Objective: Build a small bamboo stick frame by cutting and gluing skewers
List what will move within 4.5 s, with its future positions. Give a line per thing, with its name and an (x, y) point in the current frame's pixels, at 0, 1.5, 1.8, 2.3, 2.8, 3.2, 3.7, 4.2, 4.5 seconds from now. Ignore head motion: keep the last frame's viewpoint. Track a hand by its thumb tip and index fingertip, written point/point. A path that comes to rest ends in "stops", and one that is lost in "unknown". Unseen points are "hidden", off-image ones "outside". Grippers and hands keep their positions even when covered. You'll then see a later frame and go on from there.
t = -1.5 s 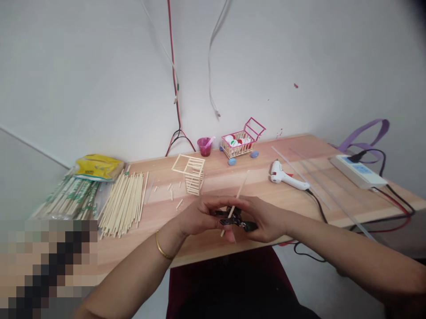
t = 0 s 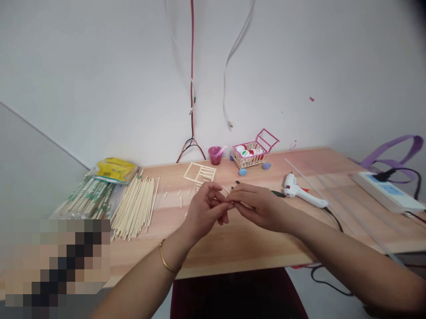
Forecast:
small bamboo stick frame: (202, 176) (210, 177) (208, 177) (211, 176) (213, 176) (213, 176) (211, 175) stops
short bamboo piece: (225, 201) (219, 184) stops
left hand: (234, 204)/(221, 191) (216, 188)/(214, 194) (212, 187)/(212, 193) (213, 188)/(211, 196) (209, 183)/(213, 194) (215, 193)/(216, 194) (213, 191)/(213, 195) (212, 188)/(210, 192) (212, 186)/(210, 191)
right hand: (237, 203)/(228, 203) (227, 186)/(222, 187) (226, 187)/(227, 180) (225, 188)/(226, 191) (227, 188)/(228, 190) (226, 189)/(227, 191) (224, 186)/(228, 192) (224, 188)/(228, 191) (227, 183)/(230, 180)

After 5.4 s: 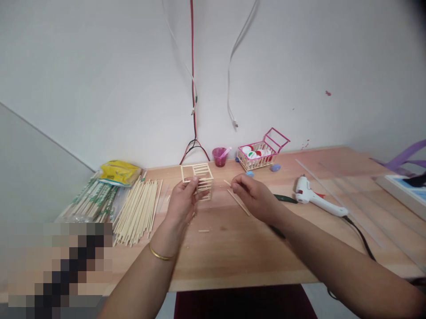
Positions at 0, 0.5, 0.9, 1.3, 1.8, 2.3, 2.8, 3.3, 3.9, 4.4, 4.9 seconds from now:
dark-handled cutting pliers: (278, 199) (278, 199) (278, 199) (257, 201) (254, 203) (241, 203) (241, 204) stops
short bamboo piece: (228, 183) (225, 184) (217, 193) (228, 198) (233, 204) (220, 206) (220, 206) (222, 209) (222, 209) (222, 209) (220, 205)
left hand: (200, 176)/(200, 181) (183, 178)/(177, 175) (221, 195)/(223, 196) (231, 202)/(234, 199) (234, 206)/(238, 210) (227, 206)/(233, 209) (227, 206)/(236, 206) (226, 207)/(236, 207) (226, 209)/(233, 210) (226, 209)/(233, 209) (229, 206)/(233, 212)
right hand: (232, 184)/(234, 190) (228, 189)/(229, 194) (223, 203)/(222, 202) (267, 221)/(267, 197) (262, 219)/(255, 195) (256, 220)/(242, 190) (256, 220)/(243, 191) (252, 222)/(241, 191) (253, 224)/(241, 189) (253, 223)/(241, 193) (251, 220)/(243, 197)

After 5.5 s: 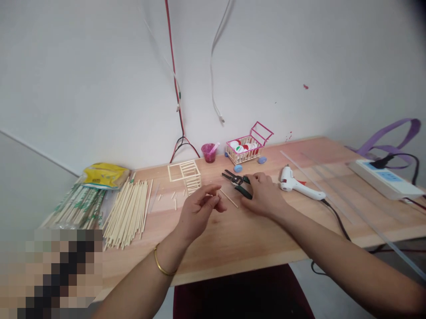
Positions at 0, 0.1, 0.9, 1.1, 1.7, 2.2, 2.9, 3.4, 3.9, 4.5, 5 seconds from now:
small bamboo stick frame: (188, 175) (188, 175) (188, 175) (188, 175) (187, 178) (201, 178) stops
dark-handled cutting pliers: (238, 183) (239, 183) (252, 186) stops
short bamboo piece: (211, 195) (211, 195) (214, 194) (203, 187) (213, 177) (210, 182) (209, 187) stops
left hand: (218, 198)/(221, 189) (218, 198)/(221, 192) (212, 196)/(213, 198) (195, 188)/(191, 186) (188, 176)/(190, 179) (207, 189)/(207, 187) (204, 188)/(206, 191) (204, 189)/(206, 194) (201, 188)/(204, 193) stops
right hand: (243, 195)/(246, 178) (241, 195)/(246, 179) (222, 200)/(215, 197) (211, 187)/(207, 188) (220, 178)/(215, 178) (217, 183)/(212, 182) (214, 186)/(216, 177) (215, 188)/(217, 188) (216, 186)/(218, 190) (216, 187)/(216, 191) (215, 186)/(219, 192)

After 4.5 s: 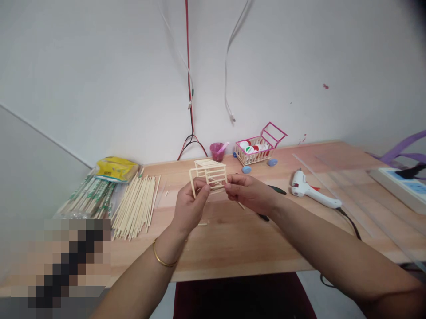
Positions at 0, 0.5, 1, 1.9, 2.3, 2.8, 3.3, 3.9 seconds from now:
small bamboo stick frame: (209, 175) (210, 176) (210, 175) (206, 176) (207, 175) (209, 177) (207, 177) (197, 173)
left hand: (209, 186)/(209, 192) (209, 186)/(210, 192) (211, 187)/(212, 191) (212, 185)/(210, 187) (211, 187)/(210, 190) (210, 185)/(212, 187) (211, 185)/(210, 189) (202, 178)/(201, 181)

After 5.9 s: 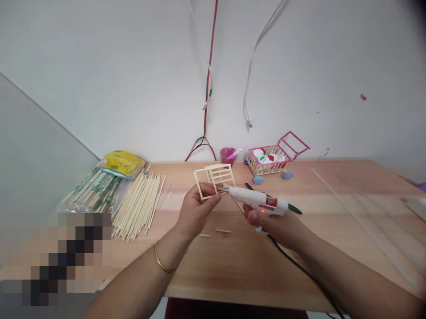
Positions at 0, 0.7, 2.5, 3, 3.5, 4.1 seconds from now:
white hot glue gun: (260, 201) (262, 202) (275, 199) (264, 196) stops
left hand: (219, 196)/(214, 195) (221, 197)/(215, 196) (221, 195)/(215, 196) (214, 189)/(210, 190) stops
right hand: (244, 212)/(254, 217) (243, 212)/(254, 220) (270, 213)/(261, 215) (247, 203)/(247, 197) (247, 203)/(249, 200) (247, 201)/(245, 193)

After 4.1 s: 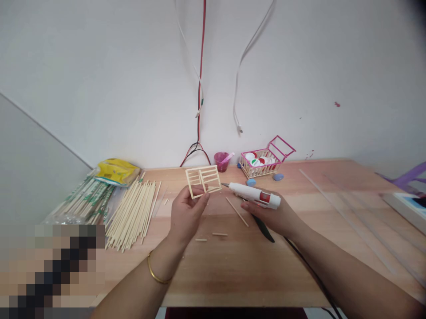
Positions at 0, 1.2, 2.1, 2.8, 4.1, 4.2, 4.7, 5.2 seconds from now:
small bamboo stick frame: (204, 180) (200, 176) (220, 189) (221, 189) (212, 190) stops
white hot glue gun: (254, 196) (305, 215) stops
short bamboo piece: (220, 234) (218, 237) (231, 199) (230, 197) (225, 203) stops
left hand: (208, 194)/(204, 196) (204, 190)/(199, 187) (223, 205)/(221, 200) (223, 207)/(222, 202) (220, 202)/(217, 198) (220, 201)/(216, 198) (221, 203)/(217, 200) (220, 203)/(218, 201)
right hand: (241, 204)/(239, 196) (228, 229)/(228, 228) (238, 199)/(235, 200) (236, 200)/(234, 201) (227, 207)/(231, 205) (226, 208)/(231, 206) (227, 205)/(231, 207) (227, 203)/(232, 208)

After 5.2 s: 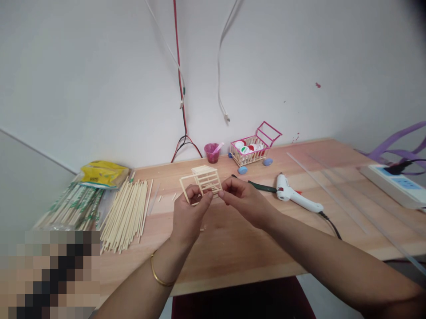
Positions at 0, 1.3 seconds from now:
left hand: (212, 193)/(210, 192) (211, 194)/(203, 177)

